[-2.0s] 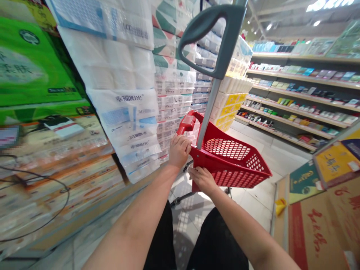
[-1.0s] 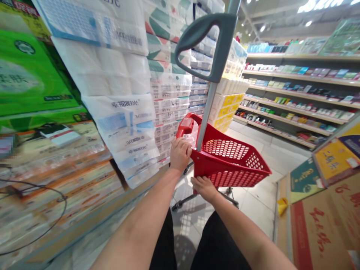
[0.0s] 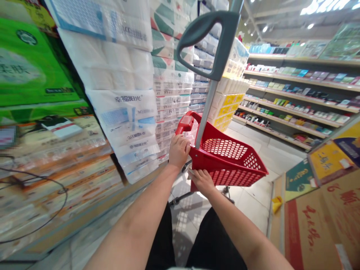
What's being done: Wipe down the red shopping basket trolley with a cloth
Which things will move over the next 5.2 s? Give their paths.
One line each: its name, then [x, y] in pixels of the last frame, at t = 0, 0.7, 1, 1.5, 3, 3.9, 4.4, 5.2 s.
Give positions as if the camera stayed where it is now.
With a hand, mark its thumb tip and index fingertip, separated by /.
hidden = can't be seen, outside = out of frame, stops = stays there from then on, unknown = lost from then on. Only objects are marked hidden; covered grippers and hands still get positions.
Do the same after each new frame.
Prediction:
red shopping basket trolley: [220, 157] [220, 155] [220, 154] [220, 154] [223, 157] [222, 156] [223, 151] [231, 149]
crumpled whitish cloth: [190, 173] [191, 182] [190, 182] [195, 161] [212, 158] [229, 165] [227, 162] [234, 154]
left hand: [189, 143]/[191, 143] [189, 142]/[192, 144] [189, 142]/[191, 143] [189, 142]/[191, 144] [188, 144]/[189, 145] [188, 143]/[189, 144] [188, 138]/[189, 140] [197, 133]/[197, 137]
right hand: [194, 176]/[187, 169] [193, 184]/[190, 178] [192, 181]/[189, 176] [198, 167]/[192, 160] [216, 161]/[216, 152] [231, 165]/[227, 159] [230, 163]/[228, 156] [236, 157]/[238, 149]

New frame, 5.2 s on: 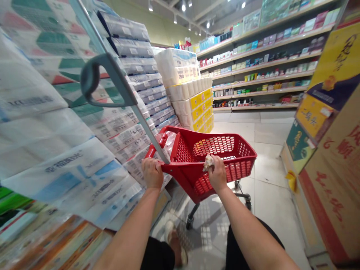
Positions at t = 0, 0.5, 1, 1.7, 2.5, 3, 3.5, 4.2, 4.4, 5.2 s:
red shopping basket trolley: [202, 160] [202, 152] stops
crumpled whitish cloth: [208, 163] [188, 155] [190, 158] [200, 158] [198, 159] [213, 158] [200, 164] [197, 175] [201, 169] [209, 167]
left hand: [157, 163]/[161, 164] [161, 158]/[165, 159] [166, 155]/[168, 155] stops
right hand: [211, 165]/[210, 156] [193, 163]/[187, 154] [198, 165]/[190, 155] [203, 162]/[200, 153] [202, 163]/[196, 158] [216, 162]/[212, 157] [206, 167]/[199, 159] [201, 174]/[195, 170] [202, 174]/[197, 169] [213, 169]/[208, 163]

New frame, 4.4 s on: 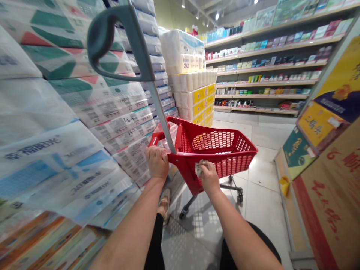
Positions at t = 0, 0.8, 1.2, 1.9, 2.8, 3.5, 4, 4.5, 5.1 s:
crumpled whitish cloth: [200, 169] [209, 167] [195, 180] [191, 183] [203, 180] [207, 172] [207, 170] [219, 162] [216, 160]
left hand: [163, 153]/[166, 153] [163, 152]/[166, 152] [162, 152]/[166, 152] [162, 153]/[165, 153] [161, 153]/[164, 154] [161, 153]/[164, 154] [160, 153]/[163, 154] [160, 151]/[163, 153] [166, 151]/[162, 139]
right hand: [201, 174]/[196, 168] [213, 170]/[208, 163] [200, 179]/[195, 174] [194, 183]/[189, 174] [207, 178]/[203, 174] [212, 173]/[208, 168] [213, 171]/[210, 165] [223, 162]/[221, 153] [221, 162]/[221, 153]

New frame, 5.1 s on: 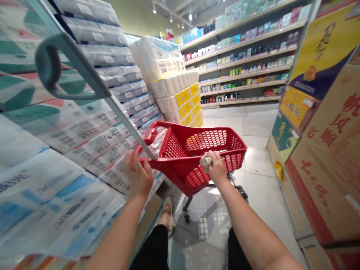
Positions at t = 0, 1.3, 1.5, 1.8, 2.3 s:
crumpled whitish cloth: [206, 160] [206, 168] [201, 175] [198, 177] [193, 181]
left hand: [151, 163]/[144, 152] [178, 157]/[175, 162] stops
right hand: [211, 162]/[209, 152] [209, 170]/[206, 165] [206, 174]/[201, 170] [202, 176]/[198, 172] [197, 179]/[192, 176]

